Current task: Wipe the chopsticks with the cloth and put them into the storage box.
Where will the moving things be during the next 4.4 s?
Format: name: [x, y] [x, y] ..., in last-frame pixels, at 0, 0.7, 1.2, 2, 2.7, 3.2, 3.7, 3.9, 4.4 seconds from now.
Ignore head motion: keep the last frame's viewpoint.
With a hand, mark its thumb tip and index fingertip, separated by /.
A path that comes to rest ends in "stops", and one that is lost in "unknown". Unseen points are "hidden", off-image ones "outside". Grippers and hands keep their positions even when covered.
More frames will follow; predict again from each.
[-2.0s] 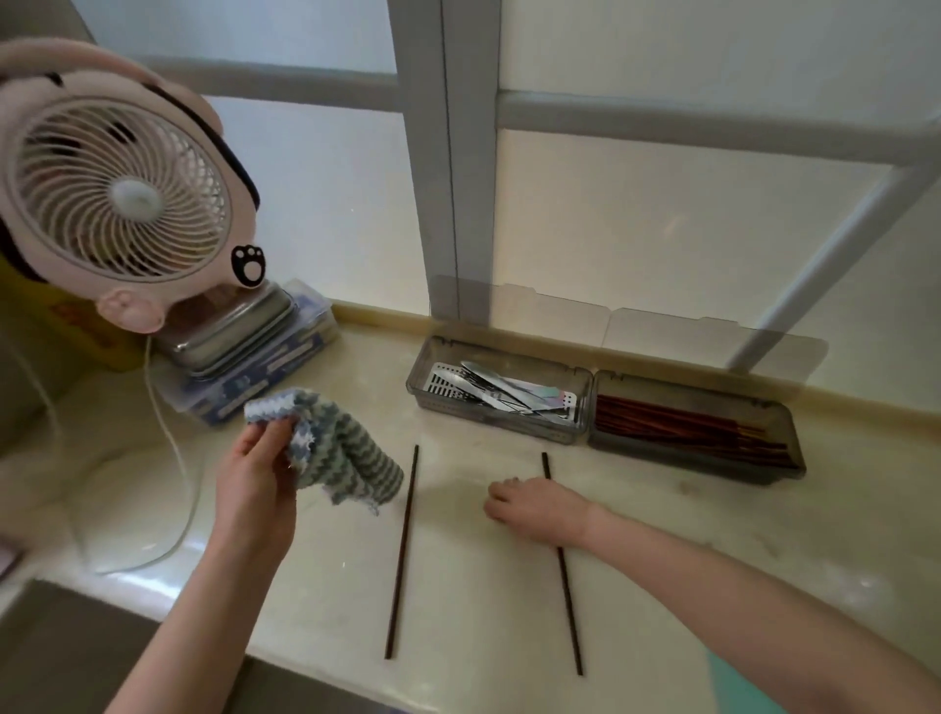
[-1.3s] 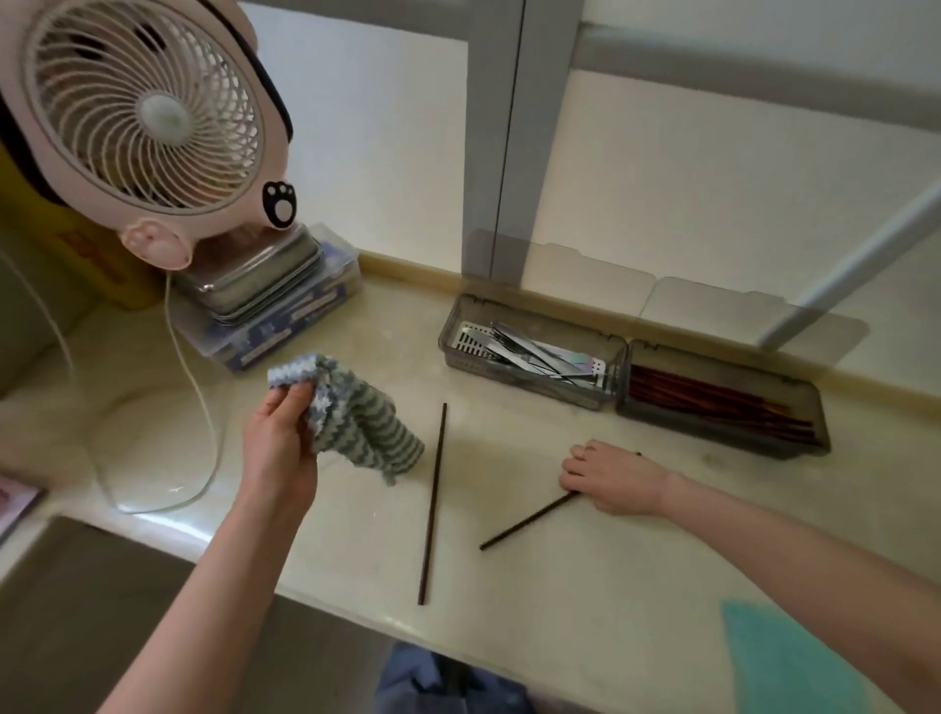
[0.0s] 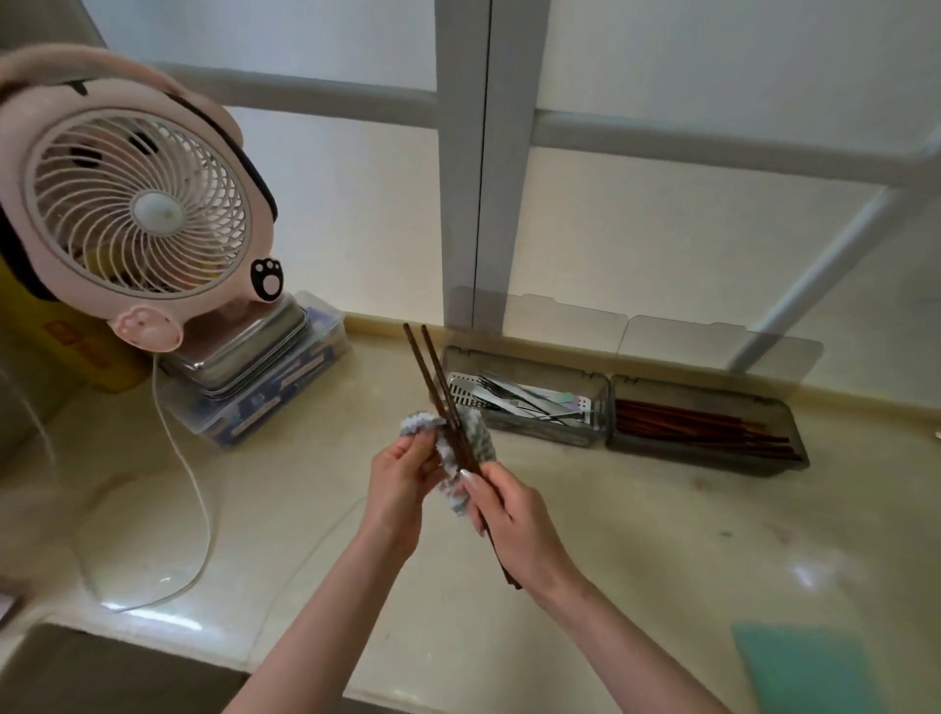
grey and white striped cloth: [459, 445] [531, 441] [475, 399] [543, 445] [502, 408] [490, 457] [512, 452] [518, 451] [511, 445]
pair of dark wooden chopsticks: [457, 439] [531, 468] [525, 477] [530, 459] [524, 475] [531, 433] [535, 415] [527, 415] [501, 416]
left hand: [432, 429]/[456, 432] [513, 432]/[523, 428] [459, 381]/[464, 372] [512, 422]/[521, 425] [471, 376]/[472, 371] [505, 424]/[505, 403] [518, 421]/[532, 418] [519, 416]/[542, 424] [502, 400]/[501, 412]
right hand: [464, 476]/[461, 501] [529, 485]/[530, 514] [542, 517]/[542, 550] [531, 480]/[514, 503] [549, 534]/[556, 576] [545, 504]/[541, 541] [541, 482]/[535, 516] [532, 482]/[525, 514] [529, 533]/[534, 500]

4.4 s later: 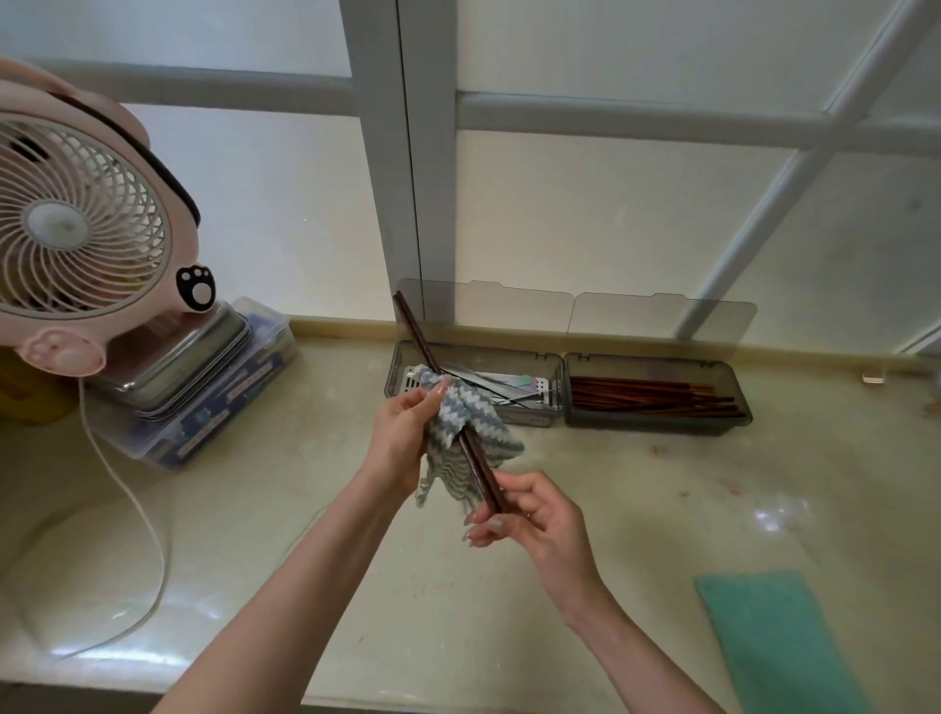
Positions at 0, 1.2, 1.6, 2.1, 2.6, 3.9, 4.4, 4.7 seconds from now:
grey and white striped cloth: [465, 433] [517, 490] [500, 513] [520, 485] [503, 472] [491, 498] [487, 469] [479, 456]
pair of dark wooden chopsticks: [451, 405] [510, 343] [508, 355] [476, 375] [463, 363] [452, 397] [463, 405] [485, 436]
left hand: [452, 388]/[452, 400] [533, 457]/[530, 456] [522, 466]/[511, 455] [499, 454]/[505, 455] [508, 446]/[513, 444] [499, 487]/[496, 481] [487, 460]/[491, 451] [456, 425]/[459, 416]
right hand: [488, 518]/[491, 485] [514, 465]/[557, 409] [504, 495]/[496, 464] [514, 497]/[532, 456] [510, 459]/[496, 476] [504, 490]/[492, 509] [503, 495]/[504, 528] [536, 495]/[554, 528]

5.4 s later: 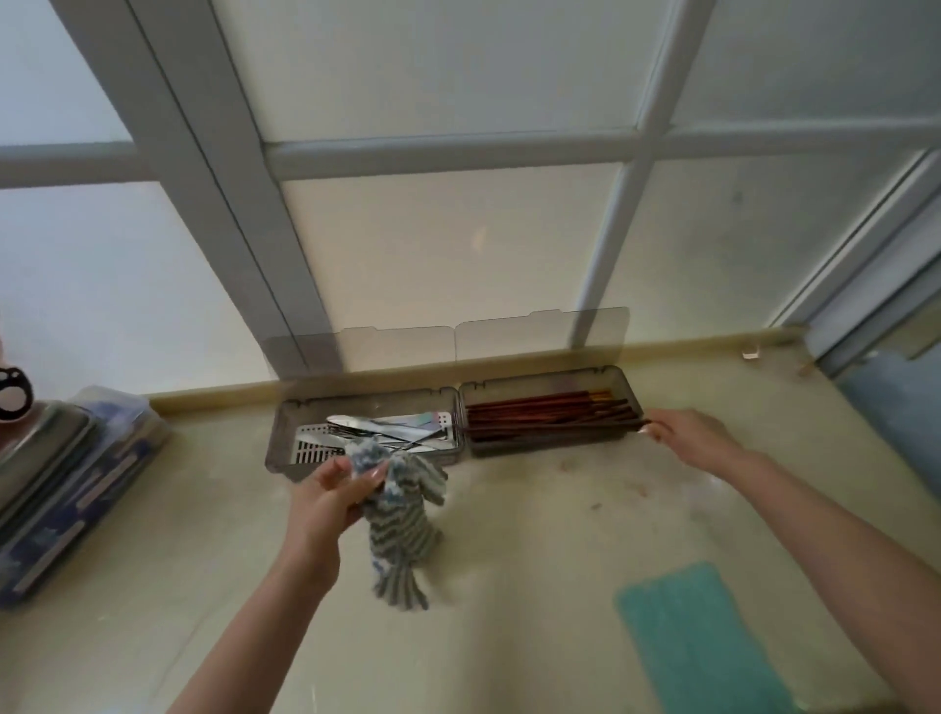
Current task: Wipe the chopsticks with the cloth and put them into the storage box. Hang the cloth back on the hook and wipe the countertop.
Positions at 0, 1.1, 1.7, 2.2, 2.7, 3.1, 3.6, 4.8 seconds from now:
grey and white striped cloth: [398, 512] [436, 530] [398, 544] [382, 546] [398, 436] [396, 391] [411, 265] [351, 16]
translucent chopstick box lid: [543, 342] [540, 342] [554, 400] stops
translucent cutlery box lid: [362, 358] [362, 358] [367, 423] [367, 422] stops
left hand: [386, 475]/[380, 468] [448, 501]/[429, 489] [385, 513]/[379, 495] [367, 520]/[369, 498] [343, 422]/[338, 401] [320, 269]/[351, 308] [305, 128]/[302, 170] [264, 58]/[275, 58]
right hand: [646, 427]/[649, 442] [554, 330]/[570, 301] [410, 474]/[399, 426] [410, 457]/[387, 421] [377, 393]/[401, 398] [398, 322]/[416, 188] [402, 160]/[383, 77] [484, 27]/outside

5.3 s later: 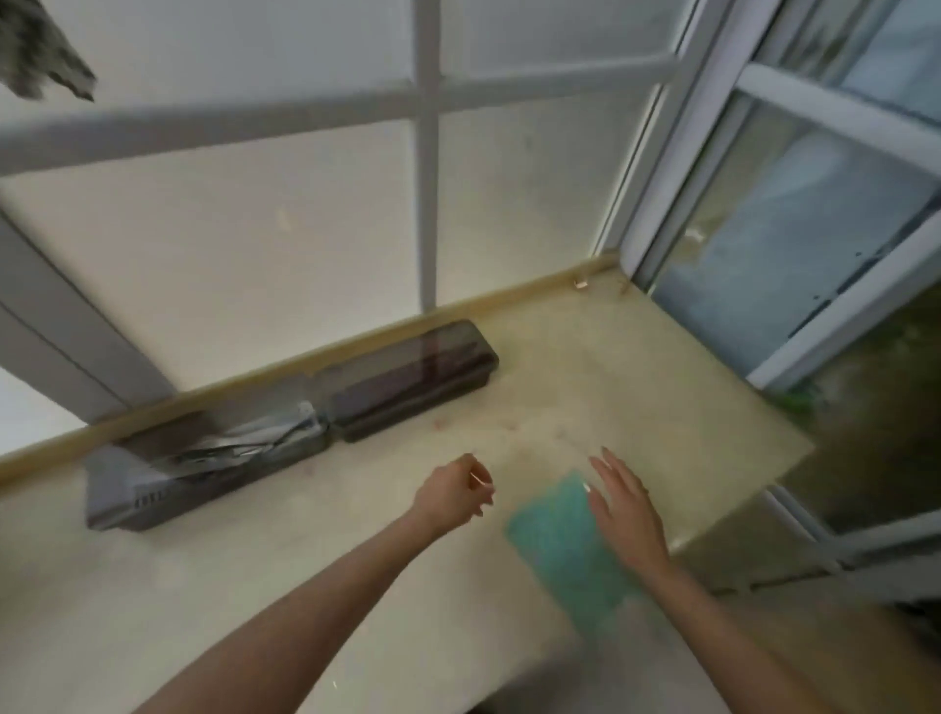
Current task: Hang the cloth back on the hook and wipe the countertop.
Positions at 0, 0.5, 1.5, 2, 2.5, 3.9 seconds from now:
green cleaning cloth: [569, 551] [595, 546] [320, 592] outside outside outside
left hand: [487, 488]/[486, 483] [538, 518]/[522, 516] [191, 615]/[187, 632] outside outside [393, 683]/[363, 634]
right hand: [589, 488]/[593, 470] [556, 556]/[560, 517] [248, 621]/[234, 572] outside outside [398, 640]/[384, 641]

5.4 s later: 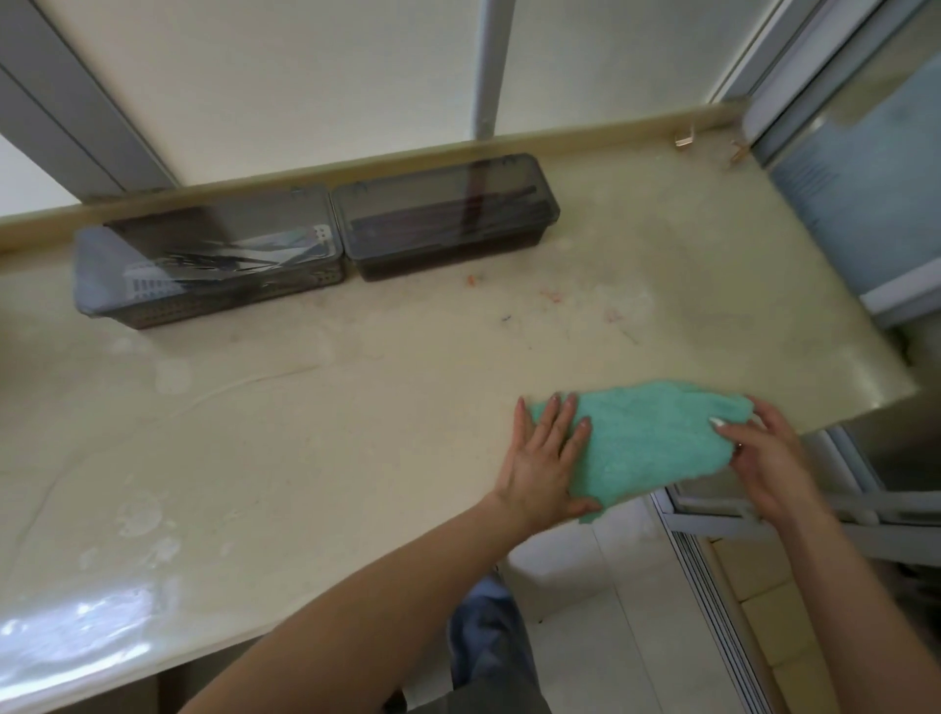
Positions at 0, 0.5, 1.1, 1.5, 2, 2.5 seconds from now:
green cleaning cloth: [640, 440] [768, 501] [594, 446] [594, 449] [583, 438] [579, 440]
left hand: [595, 505]/[577, 420] [710, 525]/[702, 484] [529, 428]/[524, 419] [538, 440]/[557, 413] [588, 542]/[564, 466] [579, 625]/[577, 535]
right hand: [711, 427]/[728, 399] [805, 498]/[766, 420] [633, 363]/[628, 335] [629, 434]/[636, 427] [638, 461]/[645, 437] [585, 457]/[573, 430]

